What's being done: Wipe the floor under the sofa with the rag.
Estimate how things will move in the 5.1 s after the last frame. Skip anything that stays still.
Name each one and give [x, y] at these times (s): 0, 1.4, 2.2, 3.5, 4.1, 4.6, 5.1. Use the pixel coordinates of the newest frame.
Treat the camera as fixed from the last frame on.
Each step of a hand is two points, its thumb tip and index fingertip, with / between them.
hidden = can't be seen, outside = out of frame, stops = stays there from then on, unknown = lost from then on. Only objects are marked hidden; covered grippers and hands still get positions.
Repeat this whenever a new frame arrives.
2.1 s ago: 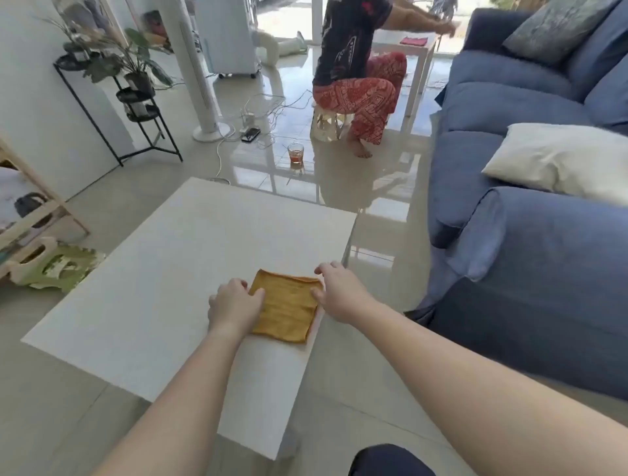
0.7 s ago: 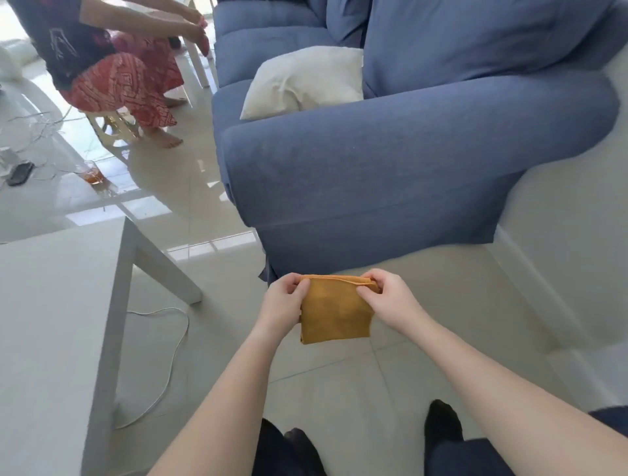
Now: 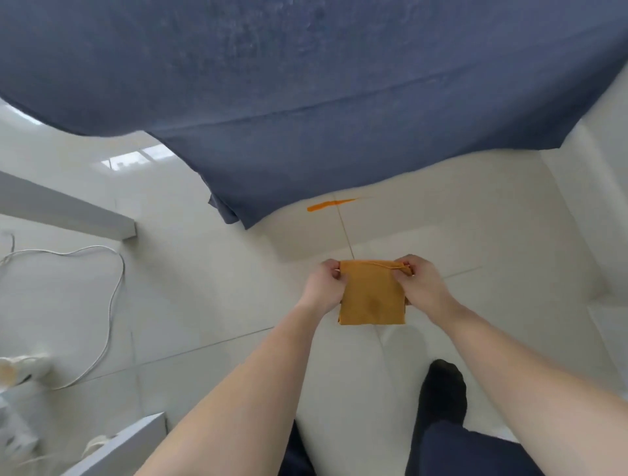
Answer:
folded yellow rag: [372, 292] [403, 207] [390, 204] [366, 212] [365, 208] [358, 210] [358, 212]
left hand: [344, 280]/[346, 280] [315, 301]/[265, 260] [313, 301]/[265, 259] [313, 300]/[263, 258] [312, 301]/[263, 258] [313, 295]/[261, 258] [312, 296]/[259, 255]
right hand: [398, 271]/[389, 268] [374, 215]/[388, 190] [359, 211]/[370, 187] [342, 226]/[346, 199] [337, 218]/[346, 192] [333, 219]/[337, 196] [340, 224]/[340, 198]

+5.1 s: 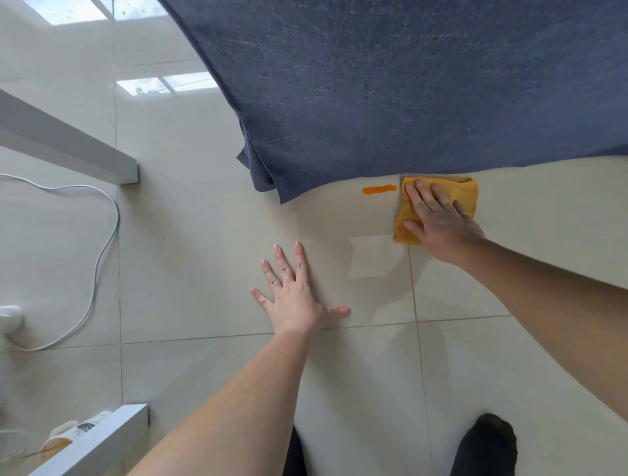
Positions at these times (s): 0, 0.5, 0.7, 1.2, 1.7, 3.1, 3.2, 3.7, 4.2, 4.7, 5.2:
folded yellow rag: [436, 209] [433, 197] [425, 210] [428, 203] [418, 199] [415, 206] [407, 200] [403, 193] [434, 222] [389, 256] [397, 241]
right hand: [406, 220]/[412, 185] [398, 205]/[411, 169] [394, 225]/[402, 186] [396, 216]/[404, 176] [383, 206]/[394, 168] [382, 222]/[390, 180] [371, 209]/[383, 169] [367, 199]/[382, 168] [403, 238]/[411, 199] [363, 283]/[360, 243] [363, 255]/[369, 217]

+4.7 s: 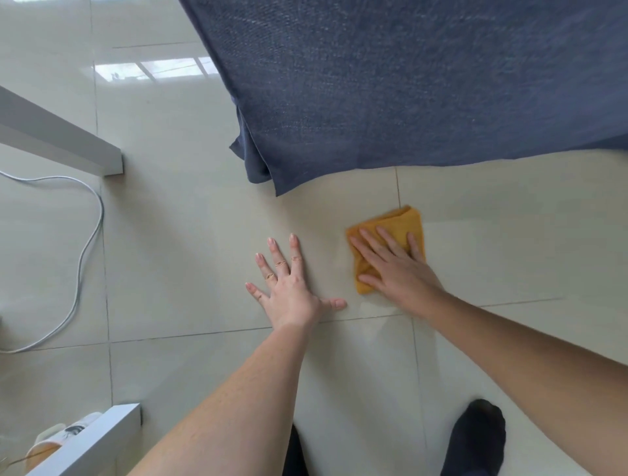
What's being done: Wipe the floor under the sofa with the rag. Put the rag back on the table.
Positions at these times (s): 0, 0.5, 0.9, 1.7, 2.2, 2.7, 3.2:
folded yellow rag: [387, 248] [394, 233] [395, 238] [396, 246] [341, 273] hidden hidden
left hand: [348, 301]/[288, 235] [347, 301]/[287, 235] [341, 245]/[329, 243] [372, 240]/[367, 240] [285, 226]/[292, 233] unknown
right hand: [360, 276]/[357, 236] [360, 248]/[366, 209] [434, 220]/[434, 207] [422, 232]/[422, 222] [402, 254]/[397, 252] unknown

